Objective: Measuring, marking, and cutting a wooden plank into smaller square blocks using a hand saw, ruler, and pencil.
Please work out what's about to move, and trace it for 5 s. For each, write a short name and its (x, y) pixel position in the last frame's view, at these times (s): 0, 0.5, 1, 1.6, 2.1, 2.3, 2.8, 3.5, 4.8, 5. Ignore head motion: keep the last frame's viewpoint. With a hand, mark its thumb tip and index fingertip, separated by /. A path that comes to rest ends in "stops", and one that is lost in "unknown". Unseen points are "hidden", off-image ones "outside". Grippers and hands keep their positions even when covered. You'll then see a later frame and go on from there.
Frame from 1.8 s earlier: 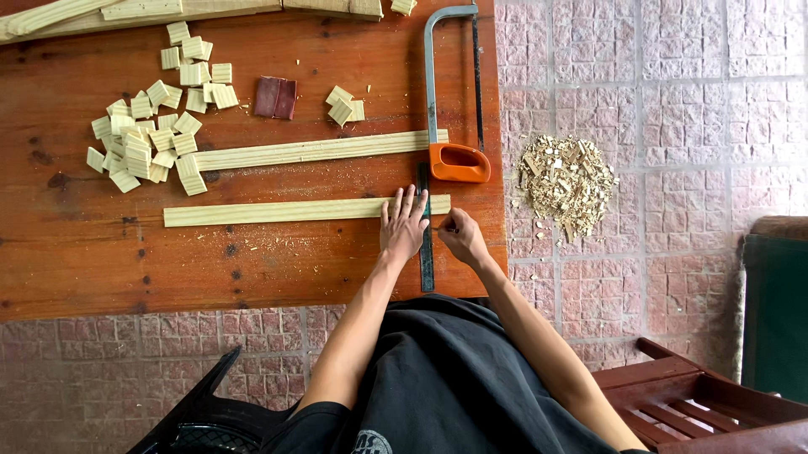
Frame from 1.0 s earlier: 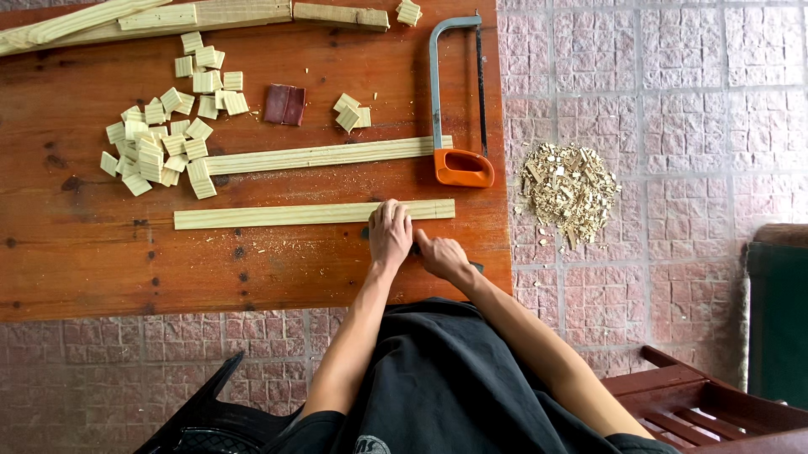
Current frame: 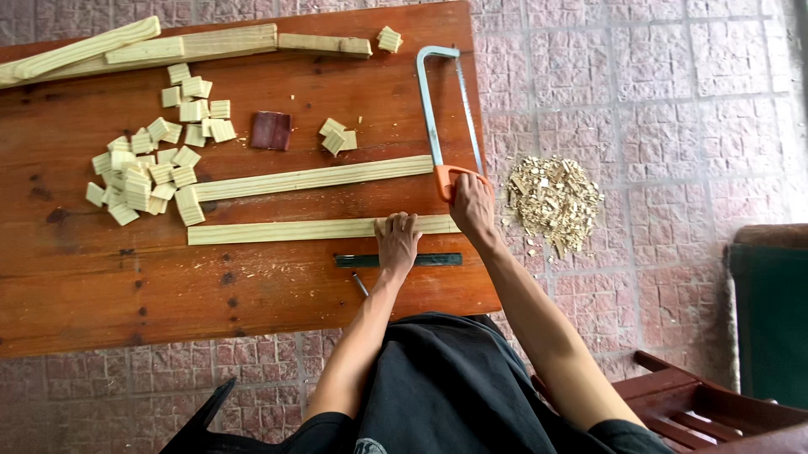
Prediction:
hacksaw with orange handle: (452, 129) (529, 165) (511, 167) (511, 177) (511, 176) (510, 170) (516, 181) (504, 159) (504, 163) (516, 173)
long pale wooden plank: (328, 230) (369, 220) (375, 216) stops
left hand: (420, 232)/(414, 218) (462, 219)/(458, 193) (473, 216)/(473, 192) (472, 213)/(471, 189) stops
right hand: (453, 198)/(459, 187) (525, 209)/(519, 224) (513, 206)/(509, 215) (512, 222)/(510, 233) (508, 210)/(509, 222) (507, 195)/(506, 205) (516, 210)/(513, 228) (503, 195)/(501, 205) (506, 180)/(507, 191) (521, 190)/(525, 207)

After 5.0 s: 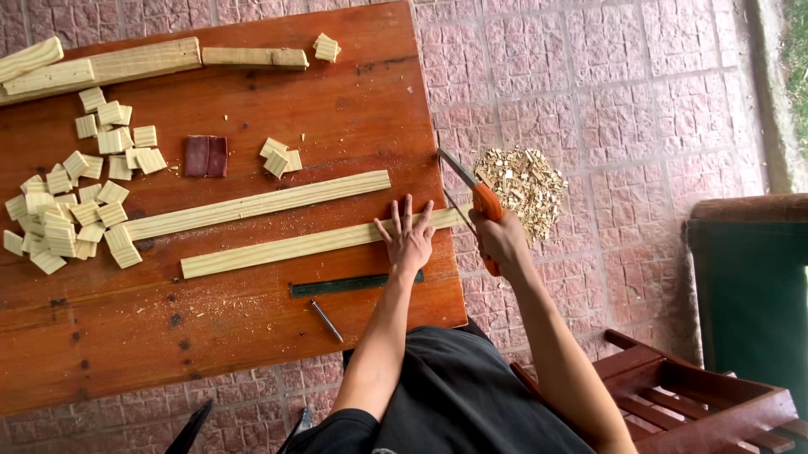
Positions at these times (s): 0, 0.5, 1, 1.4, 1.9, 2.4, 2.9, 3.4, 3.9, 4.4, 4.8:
hacksaw with orange handle: (468, 201) (465, 196) (457, 184) (462, 190) (458, 184) (472, 203) (472, 206) (461, 183) (471, 205) (457, 176) (476, 206)
right hand: (477, 215)/(481, 234) (469, 204)/(470, 215) (457, 192)/(459, 201) (459, 186)/(460, 202) (458, 203)/(461, 218) (472, 209)/(470, 213) (476, 218)/(476, 237) (462, 193)/(462, 205) (476, 222)/(478, 241) (459, 187)/(460, 198) (480, 216)/(485, 236)

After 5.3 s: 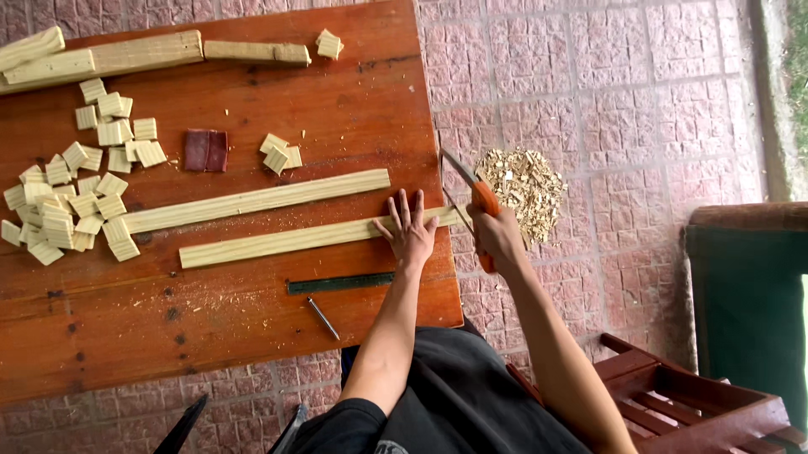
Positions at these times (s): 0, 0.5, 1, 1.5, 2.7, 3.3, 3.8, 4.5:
hacksaw with orange handle: (470, 198) (458, 190) (460, 190) (471, 201) (460, 193) (450, 179) (478, 210) (471, 203)
right hand: (476, 211)/(476, 226) (455, 199)/(456, 208) (457, 190)/(459, 205) (473, 209)/(476, 223) (456, 189)/(458, 202) (445, 185)/(447, 194) (474, 218)/(483, 235) (470, 216)/(473, 229)

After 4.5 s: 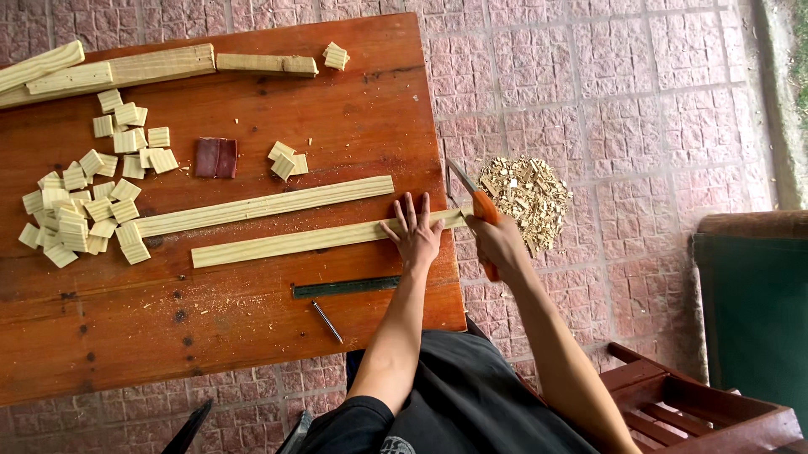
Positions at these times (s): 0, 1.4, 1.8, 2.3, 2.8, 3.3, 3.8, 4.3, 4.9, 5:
hacksaw with orange handle: (473, 207) (474, 196) (469, 189) (484, 216) (473, 201) (465, 189) (467, 192) (483, 213) stops
right hand: (472, 219)/(475, 233) (471, 203)/(475, 211) (472, 186)/(474, 195) (488, 226)/(493, 239) (472, 205)/(473, 219) (463, 186)/(466, 198) (465, 198)/(471, 215) (487, 219)/(492, 231) (483, 216)/(489, 233) (486, 211)/(485, 222)

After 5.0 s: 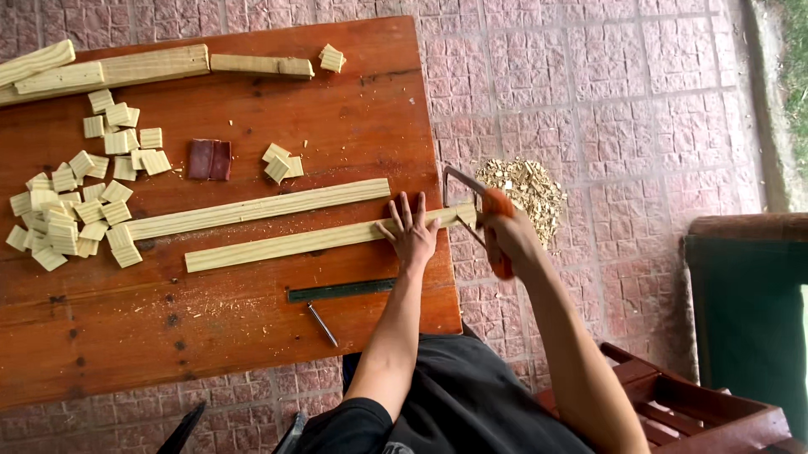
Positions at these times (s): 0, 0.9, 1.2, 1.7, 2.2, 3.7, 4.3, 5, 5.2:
hacksaw with orange handle: (478, 213) (463, 189) (472, 214) (457, 190) (464, 192) (469, 211) (476, 218) (483, 242) (479, 216)
right hand: (481, 214)/(480, 226) (463, 190)/(464, 203) (474, 232)/(477, 245) (455, 208)/(458, 222) (463, 197)/(466, 210) (468, 224)/(473, 237) (477, 235)/(481, 247) (490, 259)/(493, 276) (485, 257)/(490, 276)

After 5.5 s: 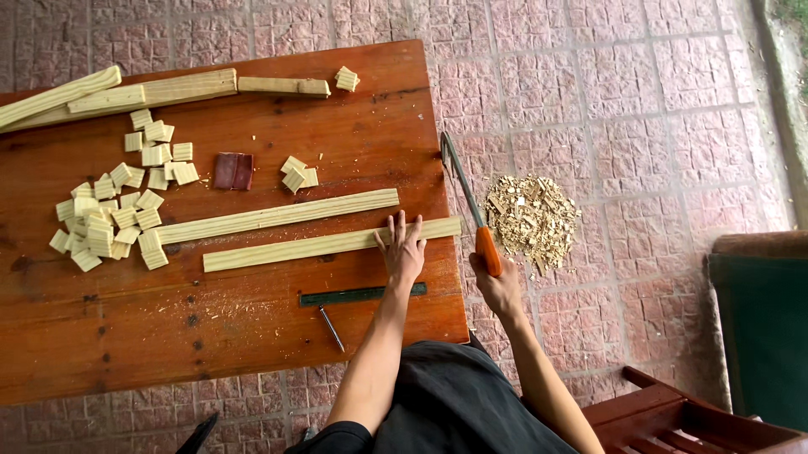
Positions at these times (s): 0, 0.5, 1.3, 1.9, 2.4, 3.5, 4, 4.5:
hacksaw with orange handle: (468, 208) (428, 204) (407, 161) stops
long pale wooden plank: (332, 245) (310, 265) (262, 284) (249, 289) (254, 291) (266, 295) stops
dark green ruler: (364, 294) (364, 294) (364, 294) (364, 294) (364, 294) (420, 272) (436, 268) (434, 267)
thin dark pencil: (332, 329) (332, 329) (327, 327) (324, 326) (355, 305) (417, 280) (427, 270) (419, 270)
left hand: (424, 240)/(419, 216) (400, 253)/(395, 235) (366, 271)/(363, 252) (319, 272)/(321, 267) (326, 285)/(330, 282) (378, 284)/(377, 272) (368, 265)/(367, 263) (354, 270)/(348, 269)
right hand: (471, 257)/(477, 278) (440, 271)/(444, 267) (394, 240)/(404, 217) (324, 342)/(338, 324) (356, 324)/(362, 317) (413, 291)/(413, 271) (424, 282)/(422, 267) (414, 280)/(415, 263)

